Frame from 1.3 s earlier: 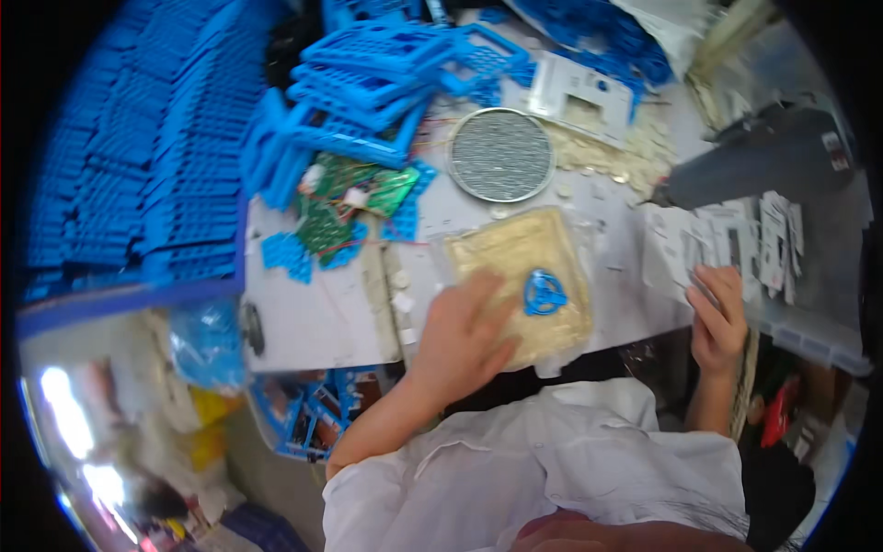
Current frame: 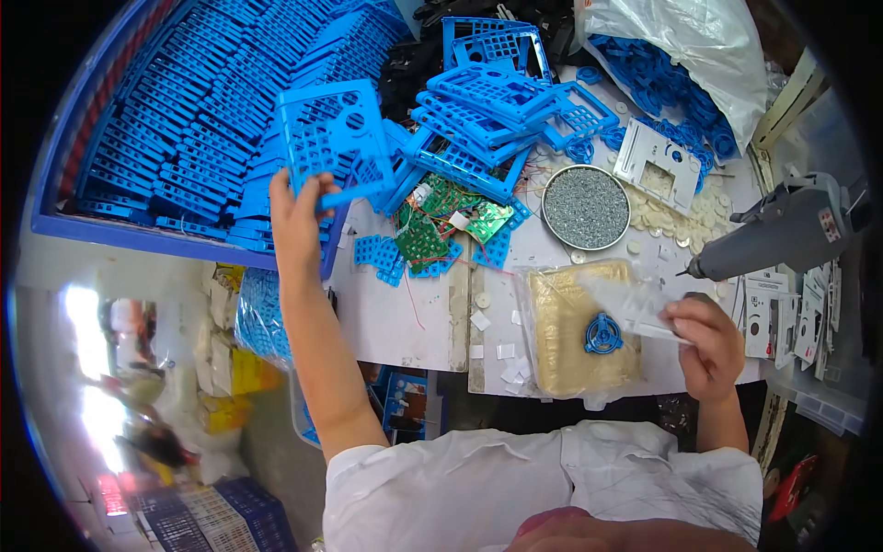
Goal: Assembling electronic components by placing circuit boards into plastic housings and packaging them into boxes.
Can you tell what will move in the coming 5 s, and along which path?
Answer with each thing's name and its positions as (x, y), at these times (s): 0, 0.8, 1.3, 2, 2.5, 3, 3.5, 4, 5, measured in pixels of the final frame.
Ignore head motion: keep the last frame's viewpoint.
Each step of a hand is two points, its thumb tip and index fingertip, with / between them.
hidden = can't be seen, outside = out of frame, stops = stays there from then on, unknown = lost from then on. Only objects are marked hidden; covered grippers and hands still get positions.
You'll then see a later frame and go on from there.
blue plastic housing frame: (333, 144) (502, 284) (477, 241) (521, 284) (520, 287) (516, 301) (514, 316) (515, 321) (534, 300)
white printed faceplate: (632, 304) (544, 266) (528, 269) (523, 328) (517, 328) (513, 333) (511, 341) (514, 349) (532, 318)
left hand: (314, 175)/(304, 164) (467, 347)/(473, 302) (490, 335)/(471, 296) (491, 364)/(471, 318) (483, 345)/(457, 307) (476, 350)/(444, 308) (474, 360)/(428, 311) (489, 390)/(419, 333) (509, 369)/(457, 304)
right hand: (679, 342)/(674, 323) (599, 222)/(585, 215) (555, 338)/(543, 341) (573, 354)/(553, 305) (571, 350)/(553, 307) (564, 355)/(547, 313) (558, 362)/(537, 323) (565, 340)/(538, 324) (590, 379)/(563, 300)

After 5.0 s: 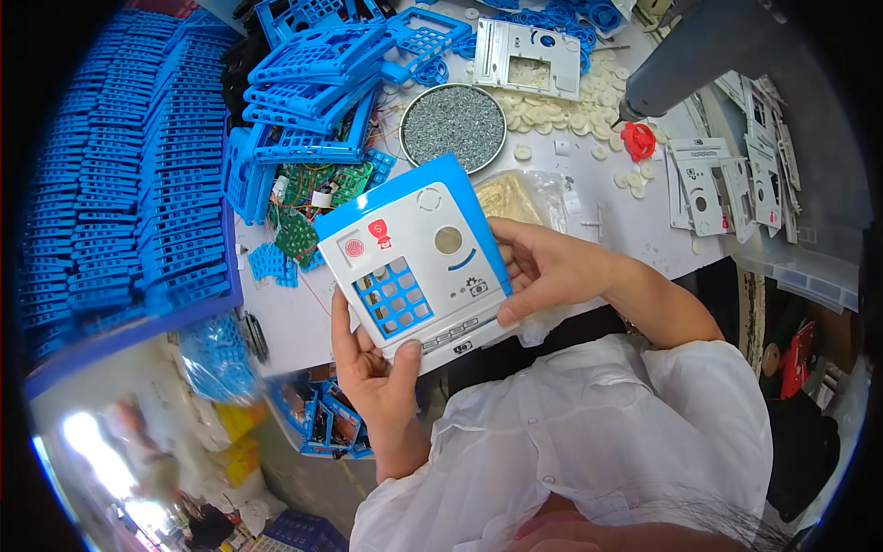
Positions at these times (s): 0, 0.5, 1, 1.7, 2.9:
blue plastic housing frame: (411, 255) (409, 256) (416, 260) (397, 248) (486, 267)
white printed faceplate: (417, 276) (413, 270) (416, 263) (399, 266) (479, 260)
left hand: (412, 339)/(338, 289) (400, 346)/(336, 289) (391, 330)/(342, 280) (370, 329)/(337, 279) (450, 302)/(403, 255)
right hand: (503, 324)/(449, 242) (478, 314)/(438, 252) (475, 301)/(441, 252) (476, 323)/(435, 236) (546, 269)/(538, 202)

